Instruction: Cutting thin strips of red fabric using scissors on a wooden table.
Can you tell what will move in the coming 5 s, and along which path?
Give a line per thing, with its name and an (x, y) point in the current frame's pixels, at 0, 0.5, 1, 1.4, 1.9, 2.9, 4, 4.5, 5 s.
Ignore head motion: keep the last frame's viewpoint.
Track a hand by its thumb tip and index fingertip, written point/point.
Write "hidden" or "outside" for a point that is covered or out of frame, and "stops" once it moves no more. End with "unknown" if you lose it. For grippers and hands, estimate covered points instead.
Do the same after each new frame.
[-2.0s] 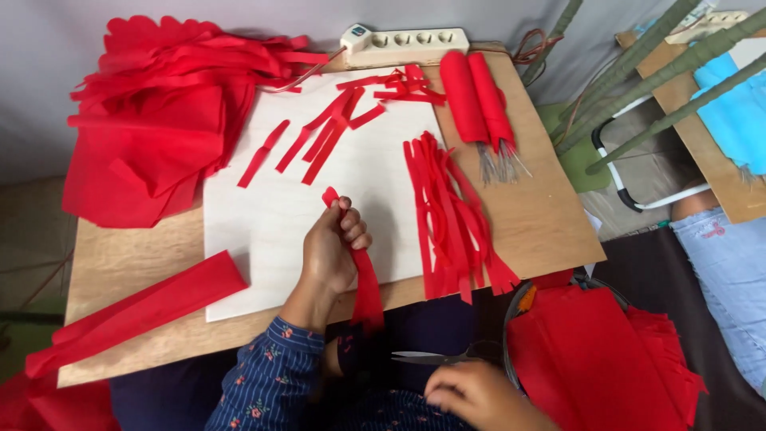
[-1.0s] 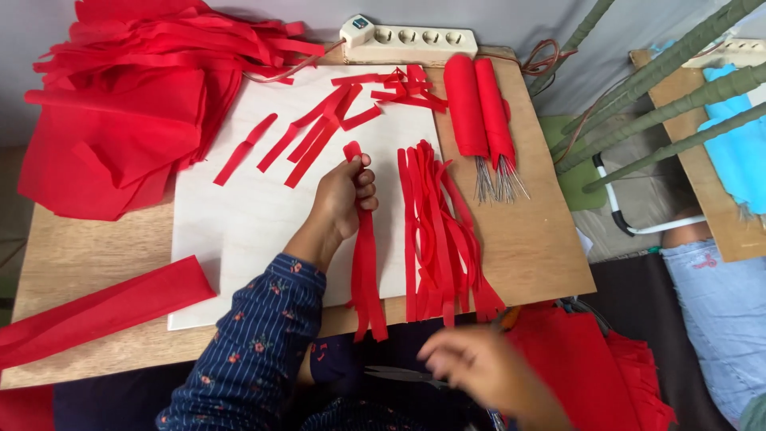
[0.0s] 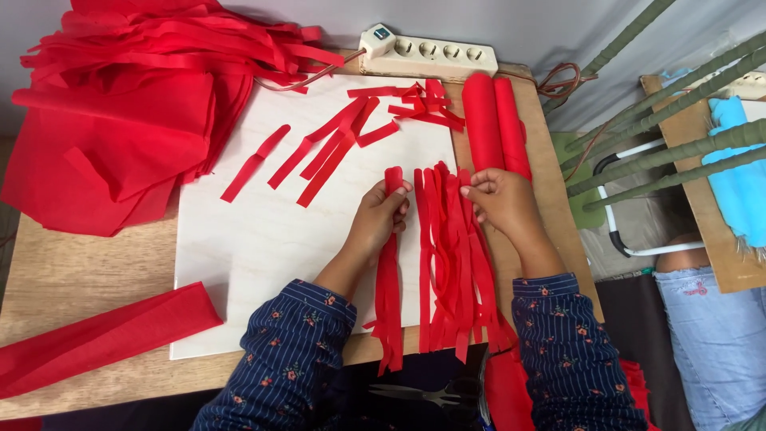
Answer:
small bunch of red fabric strips: (389, 266) (391, 277) (389, 286) (386, 275) (424, 271) hidden hidden hidden hidden
large bundle of red fabric strips: (455, 257) (454, 262) (449, 262) (447, 263) (451, 275) (449, 269) (442, 267) (436, 256) (443, 251)
left hand: (403, 189)/(412, 189) (435, 218)/(434, 198) (424, 217)/(433, 213) (408, 202)/(413, 191) (433, 204)/(450, 198) (429, 197)/(420, 169) (440, 317)/(416, 272) (452, 379)/(438, 312) (284, 332)/(260, 288)
right hand: (468, 192)/(471, 183) (446, 211)/(476, 170) (460, 212)/(487, 165) (470, 218)/(482, 180) (474, 220)/(477, 196) (505, 324)/(495, 311) (414, 234)/(464, 221) (414, 229)/(451, 223) (440, 231)/(456, 225)

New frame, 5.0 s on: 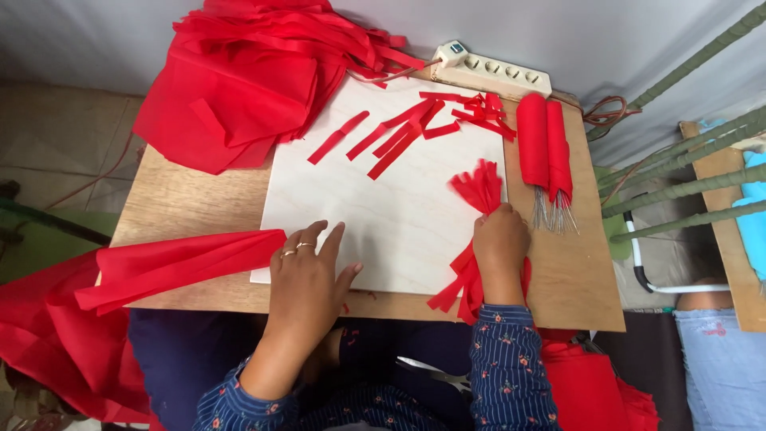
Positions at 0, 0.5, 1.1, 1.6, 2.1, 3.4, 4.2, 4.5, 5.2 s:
large bundle of red fabric strips: (485, 237) (489, 262) (474, 283) (461, 237) (437, 198) (469, 193) (464, 261) (458, 263) (450, 259)
left hand: (353, 267)/(338, 228) (455, 258)/(448, 230) (504, 293)/(488, 274) (463, 161)/(469, 187) (442, 137)/(444, 176) (504, 117)/(498, 175) (518, 281)/(500, 288) (501, 272)/(497, 273) (467, 251)/(491, 247)
right hand: (484, 219)/(499, 217) (485, 233)/(480, 225) (466, 276)/(457, 276) (461, 291)/(447, 276) (542, 298)/(554, 286) (471, 255)/(464, 240) (508, 232)/(510, 219) (530, 223)/(541, 194) (494, 230)/(495, 216)

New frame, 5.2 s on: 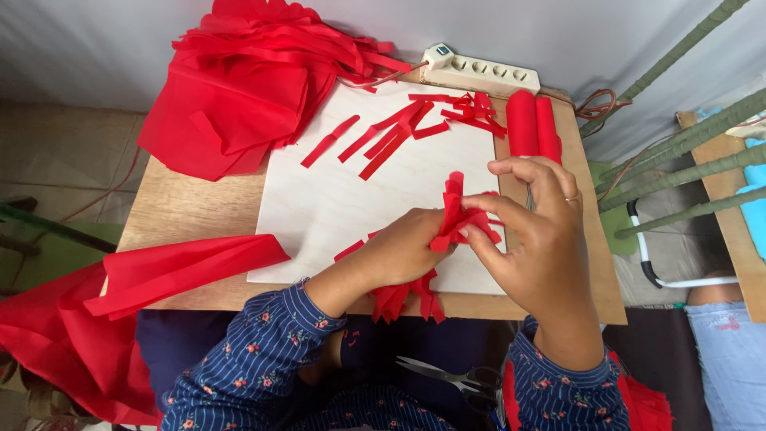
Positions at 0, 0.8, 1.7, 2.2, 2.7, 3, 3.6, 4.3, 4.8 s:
large bundle of red fabric strips: (431, 249) (419, 259) (414, 244) (416, 251) (411, 244) (409, 242) (405, 260) (428, 231) (420, 205)
left hand: (450, 242)/(474, 237) (449, 278)/(433, 286) (445, 248)/(458, 239) (455, 249)/(442, 272) (446, 237)/(456, 258) (444, 236)/(454, 257) (460, 279)/(447, 277) (452, 157)/(448, 183) (456, 169)/(450, 216)
right hand: (468, 217)/(466, 202) (440, 246)/(442, 239) (474, 233)/(474, 227) (486, 202)/(481, 196) (464, 224)/(476, 211) (460, 227)/(476, 211) (433, 229)/(457, 202) (428, 271)/(407, 249) (470, 241)/(478, 196)

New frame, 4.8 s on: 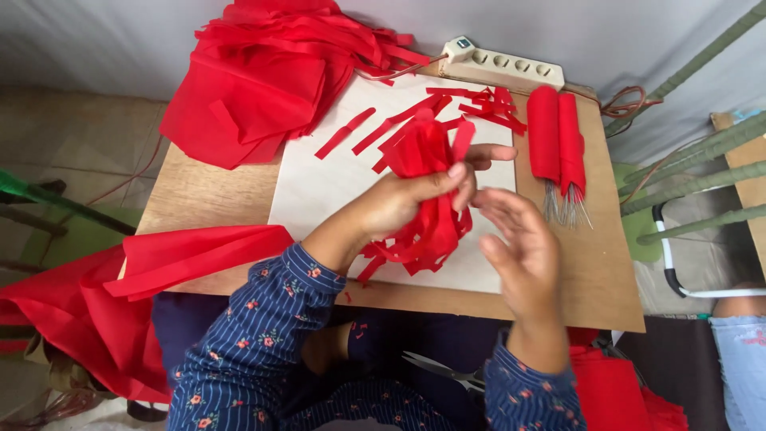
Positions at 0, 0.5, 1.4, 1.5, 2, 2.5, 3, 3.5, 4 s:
large bundle of red fabric strips: (429, 198) (381, 166) (457, 180) (451, 175) (499, 191) (439, 192) (425, 180) (429, 287) (381, 311)
left hand: (467, 161)/(460, 210) (399, 93)/(393, 142) (481, 123)/(476, 155) (468, 106)/(466, 139) (546, 163)/(529, 178) (434, 95)/(434, 123) (420, 103)/(420, 132) (451, 225)/(440, 254) (363, 246)/(366, 275)
right hand: (480, 237)/(490, 191) (517, 244)/(516, 219) (459, 204)/(476, 185) (476, 214)/(473, 198) (472, 203)/(506, 138) (434, 250)/(424, 238) (521, 255)/(547, 221) (414, 297)/(430, 320) (385, 334)/(387, 351)

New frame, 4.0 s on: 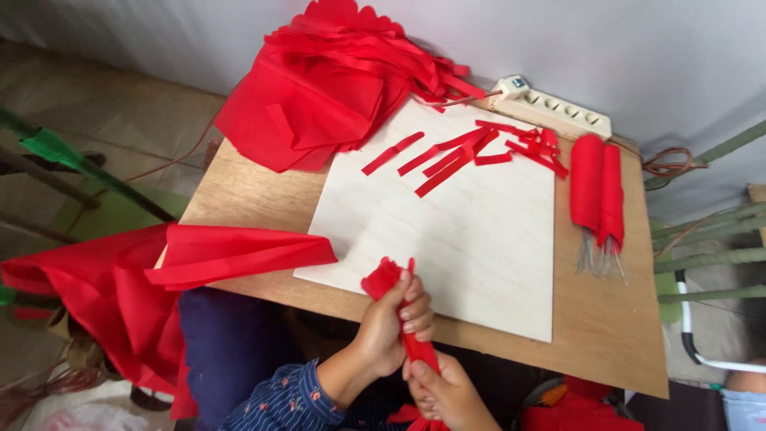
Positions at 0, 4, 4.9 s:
large bundle of red fabric strips: (414, 338) (544, 286) (426, 281)
left hand: (408, 271)/(408, 300) (351, 94)/(334, 76) (441, 256)/(443, 257)
right hand: (412, 361)/(410, 378) (548, 312)/(537, 317) (417, 278)/(430, 294)

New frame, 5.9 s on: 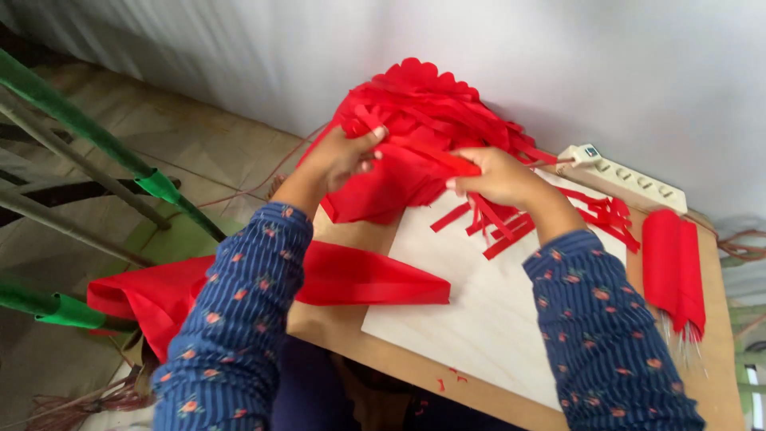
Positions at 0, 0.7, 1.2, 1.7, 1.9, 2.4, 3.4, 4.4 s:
large bundle of red fabric strips: (421, 152) (399, 145) (418, 146) (426, 149) (426, 147) (410, 139) (398, 140) (405, 148)
left hand: (386, 133)/(380, 132) (358, 128)/(337, 117) (381, 138)/(389, 105) (398, 163)/(411, 130) (398, 164)/(405, 142) (398, 171)/(400, 150) (398, 178)/(386, 144) (364, 119)/(375, 119)
right hand: (453, 190)/(443, 166) (461, 179)/(445, 138) (492, 195)/(482, 139) (524, 225)/(525, 172) (506, 212)/(507, 166) (418, 184)/(411, 138) (411, 136)/(410, 125) (438, 134)/(430, 136)

